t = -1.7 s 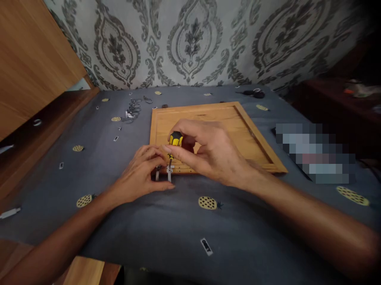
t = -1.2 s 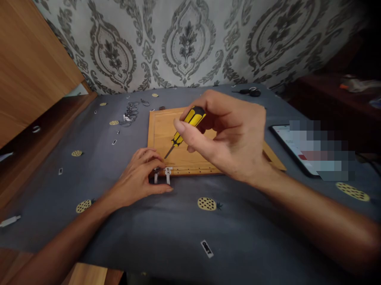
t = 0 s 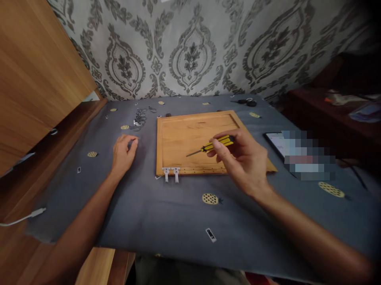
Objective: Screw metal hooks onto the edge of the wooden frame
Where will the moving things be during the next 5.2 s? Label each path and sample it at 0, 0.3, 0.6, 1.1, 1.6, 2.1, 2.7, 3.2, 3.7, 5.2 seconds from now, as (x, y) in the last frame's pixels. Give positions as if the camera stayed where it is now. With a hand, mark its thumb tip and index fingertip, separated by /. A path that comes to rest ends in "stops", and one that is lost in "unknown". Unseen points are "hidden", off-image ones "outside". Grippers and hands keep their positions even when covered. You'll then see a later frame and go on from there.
yellow and black screwdriver: (210, 147) (216, 151) (215, 154) (215, 156) (214, 155) (215, 154) (217, 144) (220, 143) (213, 138) (213, 138)
silver metal hook: hidden hidden hidden hidden hidden hidden hidden hidden (157, 127) (190, 170)
left hand: (136, 140)/(139, 142) (131, 140)/(133, 140) (132, 141)/(134, 140) (146, 147)/(148, 148) (166, 192)/(165, 164) (154, 163)/(155, 157) (133, 129)/(131, 125) (134, 127)/(132, 127) (154, 128)/(153, 128) (190, 186)/(189, 168)
right hand: (211, 142)/(214, 143) (220, 151)/(219, 147) (218, 157)/(216, 148) (216, 160)/(213, 151) (217, 159)/(214, 150) (218, 156)/(216, 148) (226, 142)/(221, 142) (229, 139)/(233, 133) (225, 144)/(230, 132) (188, 178)/(190, 186)

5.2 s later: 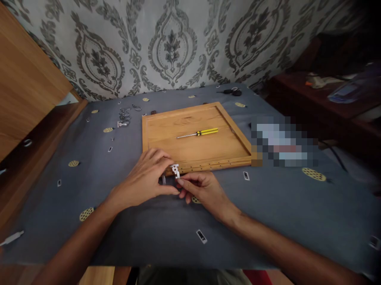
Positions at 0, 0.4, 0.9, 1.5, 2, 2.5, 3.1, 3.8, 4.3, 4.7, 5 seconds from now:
right hand: (173, 181)/(177, 188) (172, 183)/(178, 192) (174, 183)/(175, 189) (175, 183)/(175, 191) (176, 183)/(174, 192) (177, 186)/(171, 189) stops

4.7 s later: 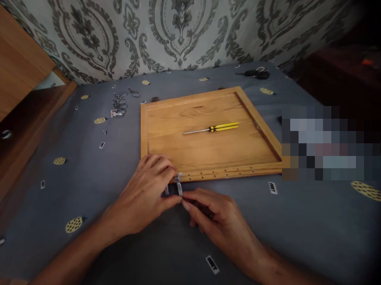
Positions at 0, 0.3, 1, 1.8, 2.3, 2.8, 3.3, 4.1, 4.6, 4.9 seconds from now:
left hand: (179, 196)/(178, 182) (179, 195)/(178, 183) (179, 196)/(179, 182) (180, 196)/(178, 184) (179, 196)/(178, 183) (180, 196)/(178, 183) (184, 202)/(175, 185) stops
right hand: (184, 201)/(175, 201) (184, 202)/(175, 203) (185, 201)/(178, 202) (184, 201)/(177, 204) (184, 201)/(176, 203) (195, 192)/(188, 191) (135, 140)/(137, 146) (104, 138)/(107, 131) (116, 143)/(117, 136) (107, 139)/(109, 131)

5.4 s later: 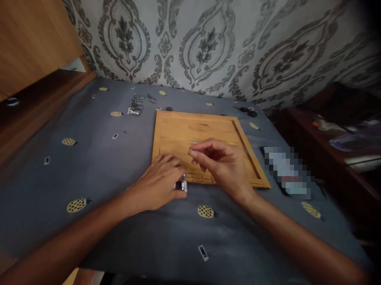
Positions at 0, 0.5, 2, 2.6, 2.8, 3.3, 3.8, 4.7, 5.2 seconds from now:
small screw: (193, 143) (187, 174) stops
right hand: (187, 153)/(191, 152) (188, 176)/(185, 174) (188, 181)/(182, 183) (187, 180)/(181, 181) (187, 180)/(184, 177) (186, 178)/(184, 180) (187, 178)/(183, 180) stops

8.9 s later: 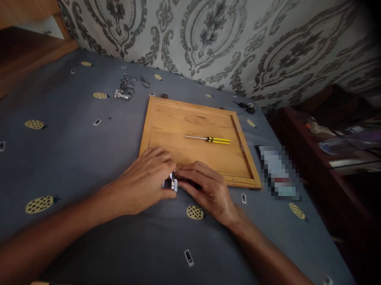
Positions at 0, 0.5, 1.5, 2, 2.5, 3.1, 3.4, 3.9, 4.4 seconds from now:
yellow and black screwdriver: (208, 139) (208, 139) (208, 139) (208, 139) (208, 139) (209, 136) (224, 139) (231, 166) (225, 165)
right hand: (178, 181)/(174, 175) (178, 180)/(172, 180) (178, 179)/(170, 179) (177, 179)/(172, 178) (198, 167)/(195, 167) (217, 142)/(213, 139) (233, 139)/(237, 137) (275, 154)/(267, 152) (262, 151)/(257, 151)

